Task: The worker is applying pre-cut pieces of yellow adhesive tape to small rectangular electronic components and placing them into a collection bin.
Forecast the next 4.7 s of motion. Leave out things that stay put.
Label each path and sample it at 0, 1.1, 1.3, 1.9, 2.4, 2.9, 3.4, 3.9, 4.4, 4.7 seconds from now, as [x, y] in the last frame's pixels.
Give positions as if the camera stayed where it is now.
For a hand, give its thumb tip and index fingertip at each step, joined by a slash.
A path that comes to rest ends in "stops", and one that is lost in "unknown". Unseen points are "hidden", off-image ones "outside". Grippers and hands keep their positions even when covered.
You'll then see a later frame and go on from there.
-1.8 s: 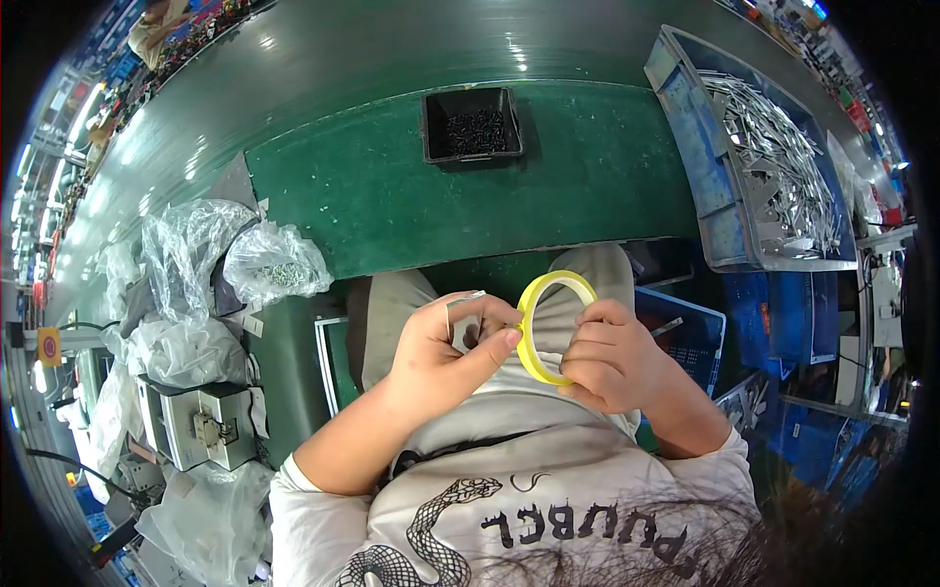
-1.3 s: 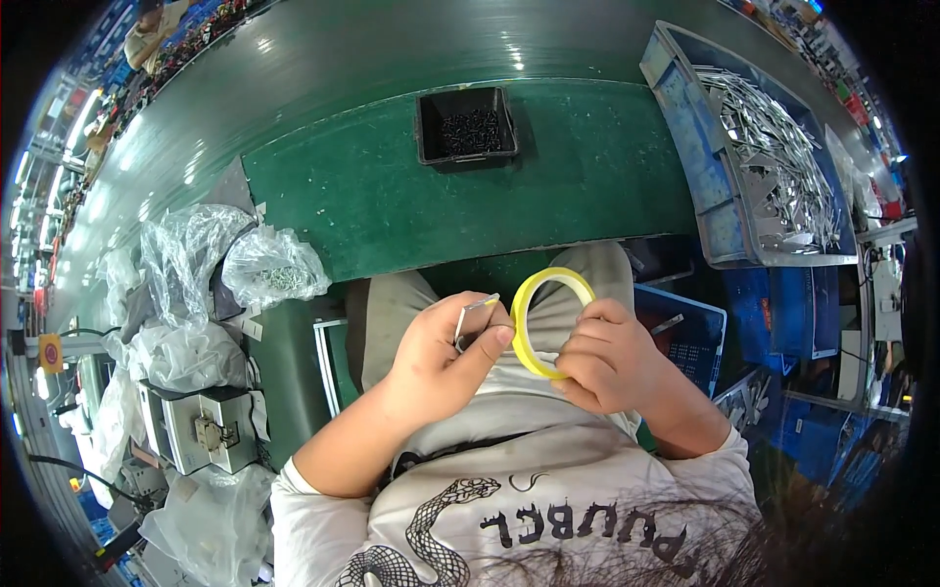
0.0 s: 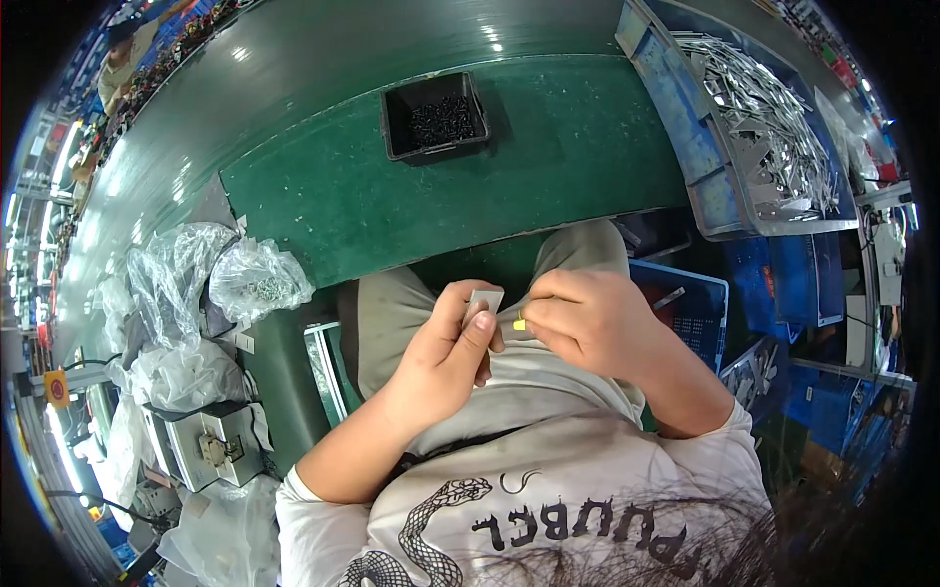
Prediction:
flat silver metal strip: [480, 316] [488, 334] [489, 334] [490, 336] [491, 331] [489, 334] [490, 336] [493, 339] [492, 339] [488, 332]
left hand: [488, 313]/[493, 297] [507, 338]/[505, 330] [508, 338]/[504, 331] [516, 336]/[506, 331] [509, 330]/[507, 326] [505, 332]/[505, 327] [510, 335]/[507, 328] [513, 339]/[511, 329] [515, 338]/[509, 330] [506, 334]/[501, 335]

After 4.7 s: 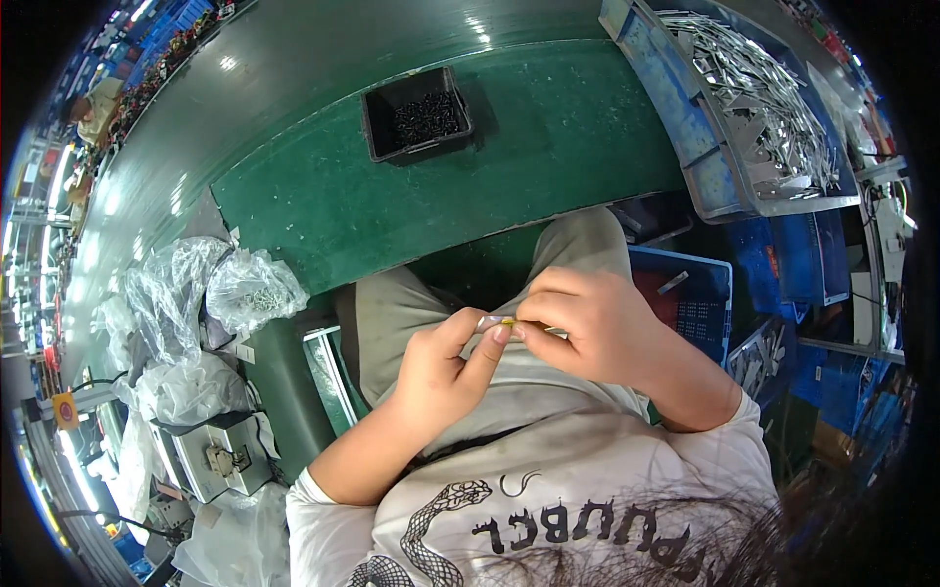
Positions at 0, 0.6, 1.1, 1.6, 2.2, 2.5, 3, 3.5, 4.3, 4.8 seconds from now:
yellow tape roll: [548, 327] [544, 327] [552, 306] [551, 302] [545, 297] [551, 294] [563, 297] [558, 296] [549, 302] [556, 309]
flat silver metal strip: [483, 330] [478, 332] [472, 352] [478, 326] [484, 324] [483, 323] [485, 316] [483, 320] [487, 343] [491, 362]
left hand: [501, 332]/[497, 332] [496, 328]/[498, 341] [491, 324]/[496, 342] [501, 328]/[473, 315] [499, 321]/[499, 305] [492, 325]/[496, 312] [495, 315]/[475, 286] [492, 316]/[475, 294] [486, 339]/[478, 313] [484, 357]/[479, 324]
right hand: [526, 330]/[533, 323] [529, 334]/[527, 318] [546, 341]/[522, 325] [546, 338]/[518, 323] [542, 331]/[510, 310] [547, 333]/[513, 308] [551, 337]/[516, 310] [545, 333]/[511, 306] [534, 339]/[510, 322] [540, 351]/[524, 339]

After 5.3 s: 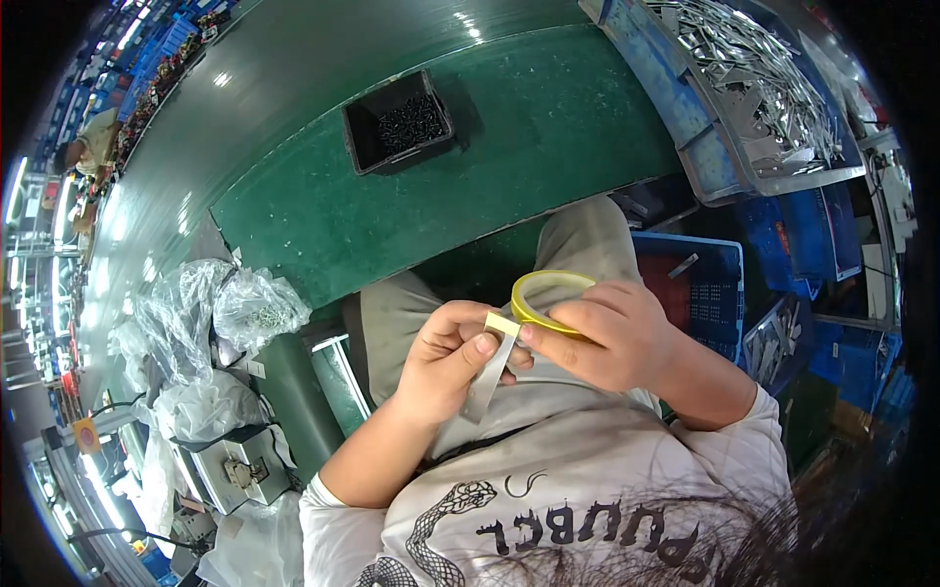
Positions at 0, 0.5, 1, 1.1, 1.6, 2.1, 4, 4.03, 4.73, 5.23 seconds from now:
yellow tape roll: [557, 304] [544, 289] [545, 297] [545, 297] [546, 296] [547, 295] [512, 81] [512, 81] [518, 93] [518, 93]
flat silver metal strip: [491, 367] [490, 325] [498, 334] [497, 335] [491, 344] [489, 346] [433, 165] [433, 164] [452, 284] [445, 331]
left hand: [481, 341]/[491, 312] [514, 351]/[494, 297] [507, 348]/[505, 307] [504, 352]/[500, 312] [502, 363]/[496, 322] [499, 364]/[496, 335] [420, 90]/[411, 111] [419, 89]/[411, 110] [394, 171]/[438, 187] [411, 246]/[441, 273]
right hand: [550, 347]/[526, 332] [545, 333]/[513, 316] [549, 341]/[517, 328] [547, 342]/[519, 330] [541, 341]/[516, 331] [537, 338]/[518, 328] [505, 101]/[484, 90] [507, 103]/[486, 91] [504, 294]/[490, 256] [452, 372]/[460, 372]

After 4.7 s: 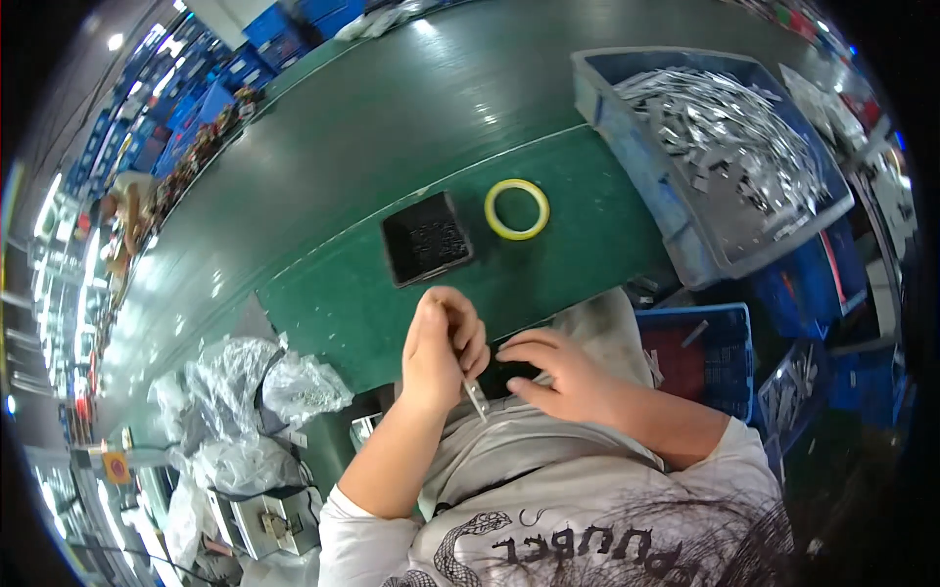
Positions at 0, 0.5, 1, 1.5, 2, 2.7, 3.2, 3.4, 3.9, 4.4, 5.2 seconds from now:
yellow tape roll: [517, 210] [517, 210] [517, 210] [517, 210] [517, 210] [517, 210] [517, 210] [517, 210] [549, 238] [553, 444] [544, 448]
flat silver metal strip: [470, 386] [466, 419] [542, 408] hidden hidden hidden hidden hidden hidden hidden hidden
flat silver metal strip: hidden hidden hidden hidden hidden [721, 198] [578, 367] [502, 433] [444, 414] [483, 461] [508, 478]
left hand: [425, 301]/[458, 310] [440, 363]/[461, 377] [535, 420]/[528, 355] [485, 371]/[482, 384] [493, 398]/[489, 374] [494, 401]/[488, 380] [543, 448]/[542, 391] [519, 450]/[522, 439] [476, 424]/[472, 429] [514, 461]/[507, 437] [514, 470]/[512, 460]
right hand: [513, 387]/[502, 357] [472, 450]/[479, 451] [554, 452]/[559, 443] [733, 290]/[743, 281] [736, 237]/[731, 218] [747, 207]/[745, 202] [546, 452]/[542, 446] [500, 349]/[507, 319] [545, 222]/[544, 209] [536, 418]/[517, 423] [529, 427]/[511, 423]

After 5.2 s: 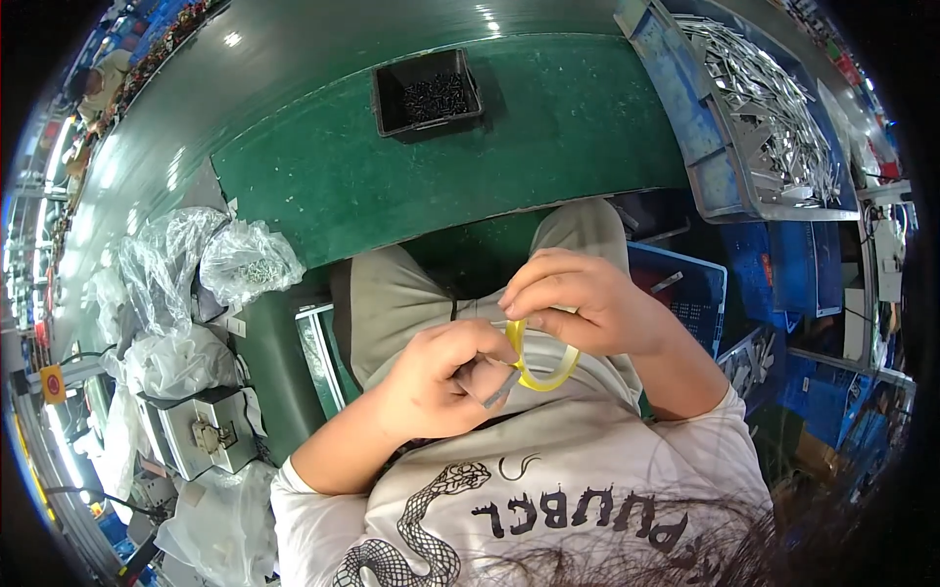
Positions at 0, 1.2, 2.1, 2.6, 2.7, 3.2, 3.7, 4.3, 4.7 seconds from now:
yellow tape roll: [542, 354] [535, 339] [527, 343] [531, 337] [533, 337] [534, 338] [517, 314] [513, 302] [522, 298]
flat silver metal strip: [496, 386] [483, 386] [474, 394] [456, 377] [458, 378] [464, 389] [459, 337] [463, 291] [463, 289]
left hand: [502, 377]/[507, 362] [481, 355]/[492, 341] [478, 364]/[480, 354] [485, 357]/[491, 330] [490, 354]/[497, 329] [481, 349]/[493, 333] [472, 328]/[472, 321] [473, 309]/[469, 313] [475, 307]/[473, 310]
right hand: [529, 323]/[512, 314] [524, 314]/[506, 306] [514, 318]/[494, 307] [519, 309]/[501, 301] [520, 309]/[502, 301] [518, 312]/[501, 303] [505, 299]/[491, 280] [491, 314]/[477, 292] [503, 311]/[494, 301]

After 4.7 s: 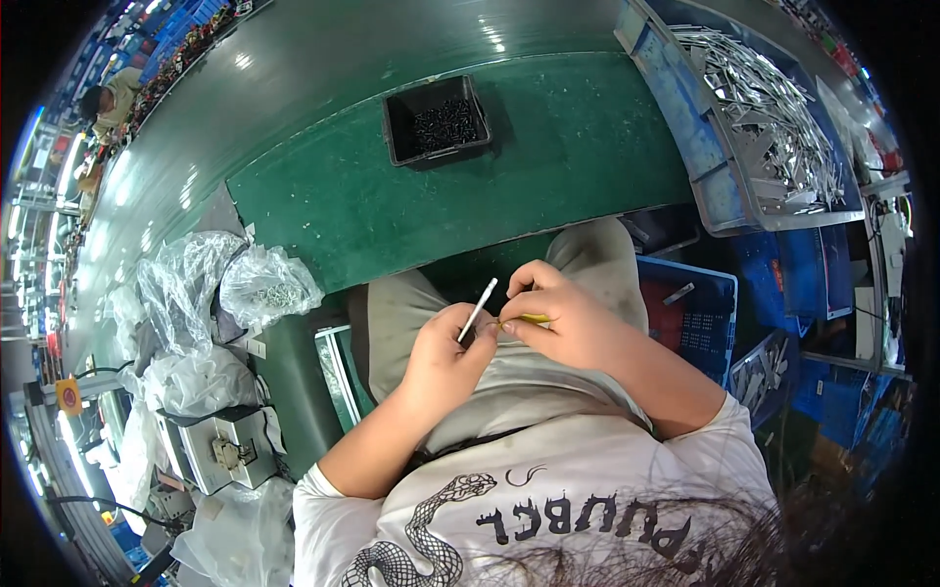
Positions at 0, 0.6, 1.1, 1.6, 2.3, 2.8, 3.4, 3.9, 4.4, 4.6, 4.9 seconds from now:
yellow tape roll: [535, 318] [548, 305] [561, 315] [557, 317] [555, 317] [540, 319] [530, 304] [547, 304] [542, 300] stops
flat silver metal strip: [477, 311] [475, 319] [494, 337] [493, 342] [493, 343] [493, 344] [479, 328] [481, 335] stops
left hand: [489, 329]/[488, 331] [483, 326]/[496, 319] [503, 352]/[486, 357] [504, 354]/[488, 358] [517, 356]/[489, 359] [518, 364]/[497, 340] [488, 337]/[494, 326] [491, 345]/[476, 307] [486, 348]/[481, 304] stops
right hand: [516, 332]/[508, 323] [535, 316]/[530, 306] [537, 327]/[535, 316] [532, 327]/[533, 316] [531, 329]/[530, 311] [527, 338]/[527, 294] [555, 329]/[537, 312] [546, 340]/[526, 332] [546, 340]/[521, 331] [548, 338]/[522, 326] [553, 337]/[525, 322]

